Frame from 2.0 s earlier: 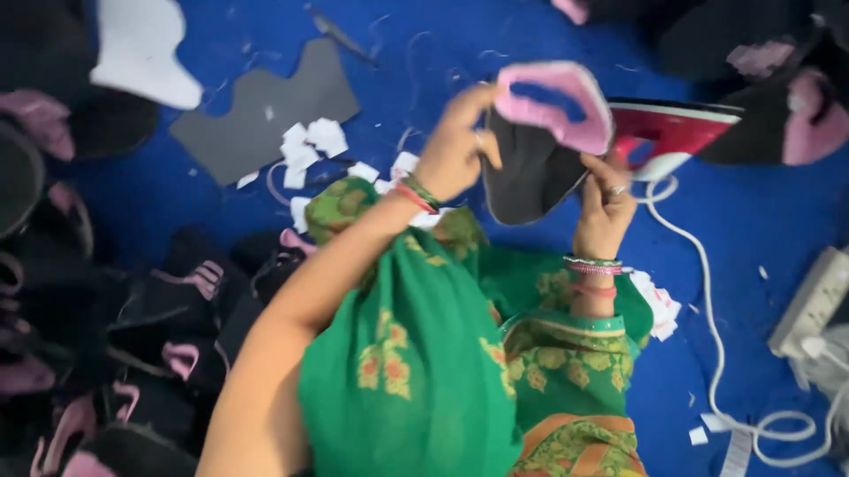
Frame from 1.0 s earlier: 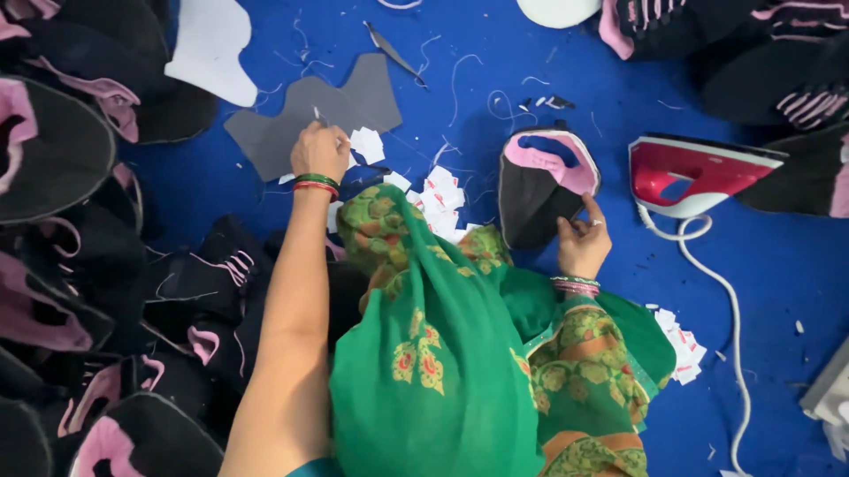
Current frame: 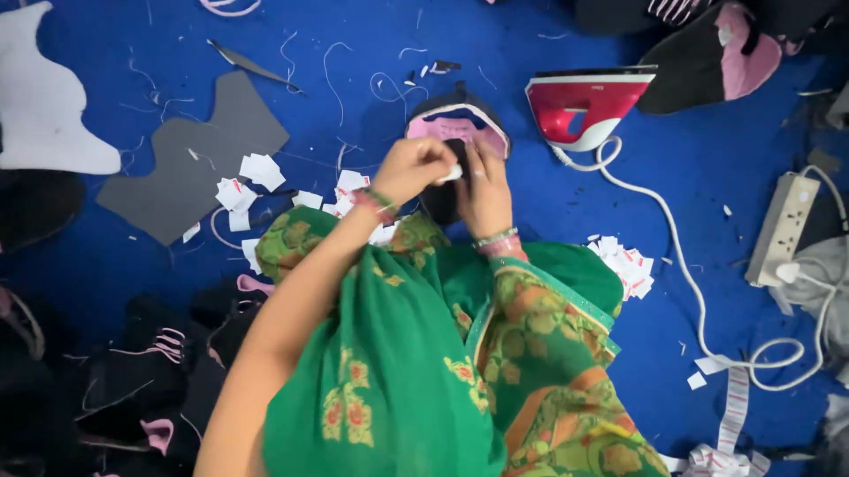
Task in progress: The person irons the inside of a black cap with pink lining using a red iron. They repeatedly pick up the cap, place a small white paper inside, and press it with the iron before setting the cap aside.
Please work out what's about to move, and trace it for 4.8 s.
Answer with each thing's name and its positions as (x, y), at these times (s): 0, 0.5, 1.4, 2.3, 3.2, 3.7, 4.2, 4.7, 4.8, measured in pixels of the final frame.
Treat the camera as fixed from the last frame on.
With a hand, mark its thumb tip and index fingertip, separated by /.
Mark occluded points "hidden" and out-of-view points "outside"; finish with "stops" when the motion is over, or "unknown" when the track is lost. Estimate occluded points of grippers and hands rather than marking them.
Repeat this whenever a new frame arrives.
red and white iron: (584, 106) (584, 106) (584, 106) (599, 109) (509, 156) (503, 168) (496, 164) (486, 157) (488, 149)
black cap with pink lining: (455, 148) (464, 141) (465, 142) (464, 147) (461, 140) (460, 140) (465, 136) (464, 130) (460, 125)
small white paper label: (451, 174) (467, 133) (469, 130) (459, 119) stops
left hand: (438, 160)/(442, 155) (458, 123)/(465, 118) (460, 128)/(464, 115) (450, 157)/(457, 131) (447, 157)/(454, 127) (437, 163)/(440, 132) (434, 161)/(432, 108) (429, 149)/(440, 95) (429, 147)/(439, 94)
right hand: (461, 179)/(471, 145) (455, 187)/(474, 139) (456, 186)/(472, 134) (567, 146)/(603, 143) (475, 150)/(497, 119) (479, 144)/(505, 117) (471, 149)/(488, 119) (465, 125)/(490, 101) (467, 123)/(491, 99)

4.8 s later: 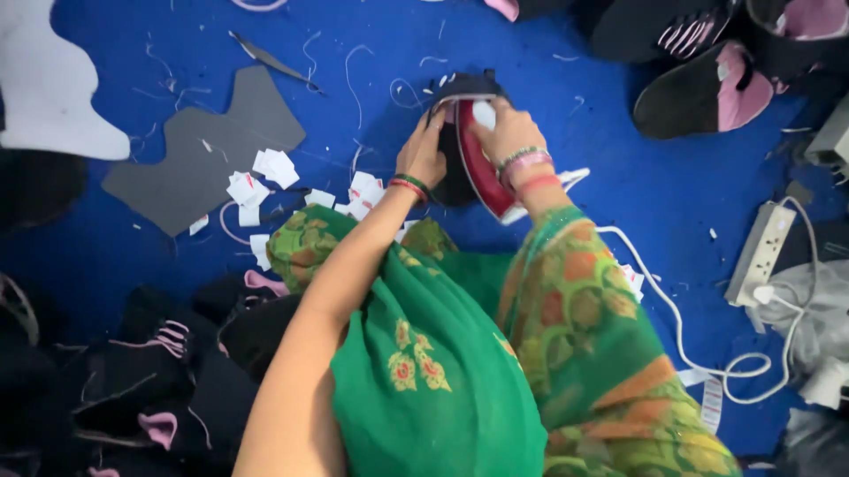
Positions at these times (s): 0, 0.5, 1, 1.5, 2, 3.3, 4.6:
red and white iron: (492, 156) (505, 171) (509, 172) (601, 167) (633, 150) (602, 162) (602, 162)
black cap with pink lining: (463, 133) (463, 136) (469, 129) outside hidden hidden hidden
black cap with pink lining: hidden hidden hidden hidden outside (468, 171) (461, 176)
left hand: (431, 153)/(444, 102) (428, 153)/(445, 101) (438, 143)/(454, 117) outside outside (346, 190)/(360, 177) (226, 195)/(232, 197)
right hand: (473, 130)/(495, 109) (483, 160)/(505, 134) (491, 159)/(509, 135) (604, 177)/(621, 167) (608, 178)/(630, 150) (471, 204)/(494, 183) (465, 207)/(503, 169)

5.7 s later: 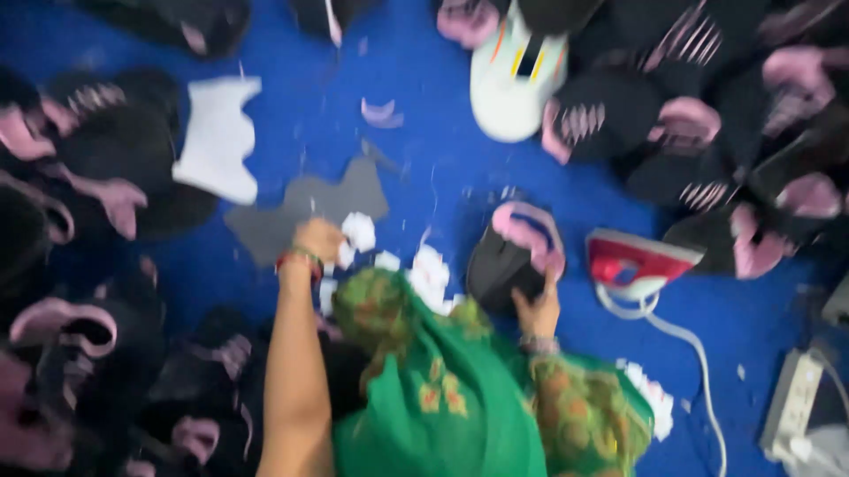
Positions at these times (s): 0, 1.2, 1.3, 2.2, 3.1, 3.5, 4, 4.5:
small white paper label: hidden hidden hidden (661, 393) (514, 245) (515, 248) (519, 240) (518, 236)
left hand: (341, 244)/(340, 236) (439, 231)/(447, 228) (399, 231)/(405, 229) (466, 248)/(474, 236) (497, 264)/(511, 240) stops
right hand: (514, 290)/(552, 263) (540, 305)/(546, 294) (577, 327)/(585, 317) (666, 392)/(666, 386) (521, 241)/(524, 242) (518, 264)/(519, 257) (522, 267)/(521, 242) (521, 267)/(524, 241)

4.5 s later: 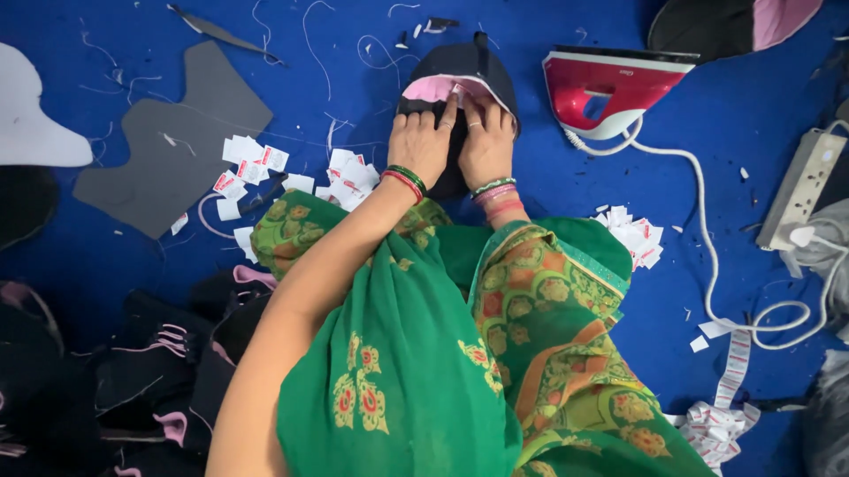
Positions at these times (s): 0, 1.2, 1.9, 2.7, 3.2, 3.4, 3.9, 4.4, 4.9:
red and white iron: (610, 90) (610, 90) (557, 100) (498, 148) (479, 142) (475, 130) (460, 136) (477, 137) (454, 124)
black cap with pink lining: (458, 113) (453, 113) (450, 113) (451, 110) (449, 106) (444, 100) (436, 109) (439, 105) (429, 106)
small white paper label: (459, 91) (457, 95) (454, 95) (448, 92) hidden hidden hidden (435, 88) (435, 88)
left hand: (440, 135)/(452, 95) (436, 133)/(448, 94) (434, 131)/(446, 94) (433, 133)/(437, 88) (435, 130)/(435, 86) (429, 129)/(429, 95) (413, 144)/(406, 100) stops
right hand: (472, 132)/(467, 97) (477, 138)/(469, 108) (553, 106)/(592, 72) (468, 133)/(490, 98) (457, 120)/(472, 80) (455, 112)/(472, 77) (443, 116)/(461, 83) (458, 119)/(478, 89) (443, 92)/(463, 56)

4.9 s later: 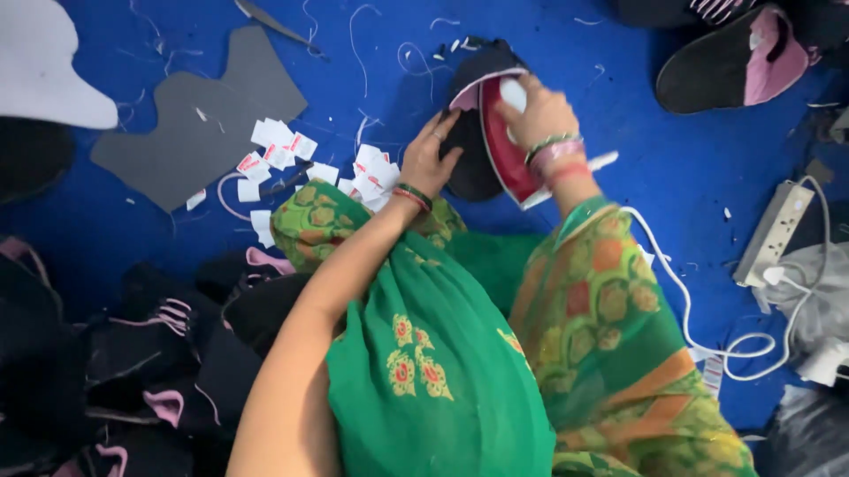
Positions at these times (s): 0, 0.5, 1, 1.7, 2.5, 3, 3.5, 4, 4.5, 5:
red and white iron: (517, 135) (538, 153) (641, 127) (630, 146) (654, 159) stops
black cap with pink lining: (480, 119) (486, 121) (475, 114) (577, 69) hidden hidden hidden hidden hidden hidden
black cap with pink lining: hidden hidden hidden hidden (18, 308) (482, 111) (491, 159) (486, 166) (491, 158) (500, 148)
small white paper label: hidden hidden hidden hidden hidden hidden hidden (285, 175) (349, 154) (512, 130)
left hand: (458, 152)/(456, 108) (456, 144)/(453, 104) (485, 144)/(494, 106) outside (23, 213)/outside (430, 97)/(420, 86) (457, 201)/(461, 130) (284, 167)/(276, 162) (340, 156)/(345, 145) (510, 115)/(513, 112)
right hand: (497, 109)/(518, 79) (515, 126)/(536, 103) (638, 139)/(654, 132) (597, 161)/(632, 154) (590, 183)/(592, 174) (526, 197)/(522, 176) (490, 192)/(538, 145) (489, 196)/(533, 146) (505, 190)/(531, 158) (485, 184)/(515, 137)

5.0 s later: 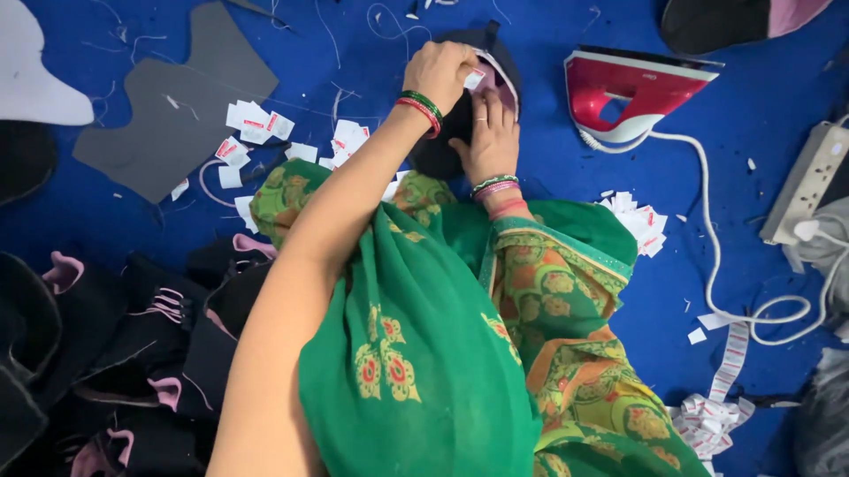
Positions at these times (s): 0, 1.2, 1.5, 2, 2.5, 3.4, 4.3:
red and white iron: (631, 93) (631, 93) (631, 93) (623, 76) (520, 125) (491, 98) (477, 101)
black cap with pink lining: (464, 103) (471, 96) (468, 94) (472, 89) (473, 82) (467, 67) (463, 74)
left hand: (469, 63)/(473, 60) (447, 105)/(459, 74) (447, 102)/(459, 72) (448, 94)/(460, 67) (447, 96)/(458, 65) (443, 92)/(452, 63) (437, 100)/(446, 75)
right hand: (453, 145)/(478, 89) (466, 140)/(476, 73) (478, 137)/(492, 93) (606, 97)/(634, 98) (485, 122)/(503, 79) (486, 80)/(502, 34) (467, 73)/(485, 36)

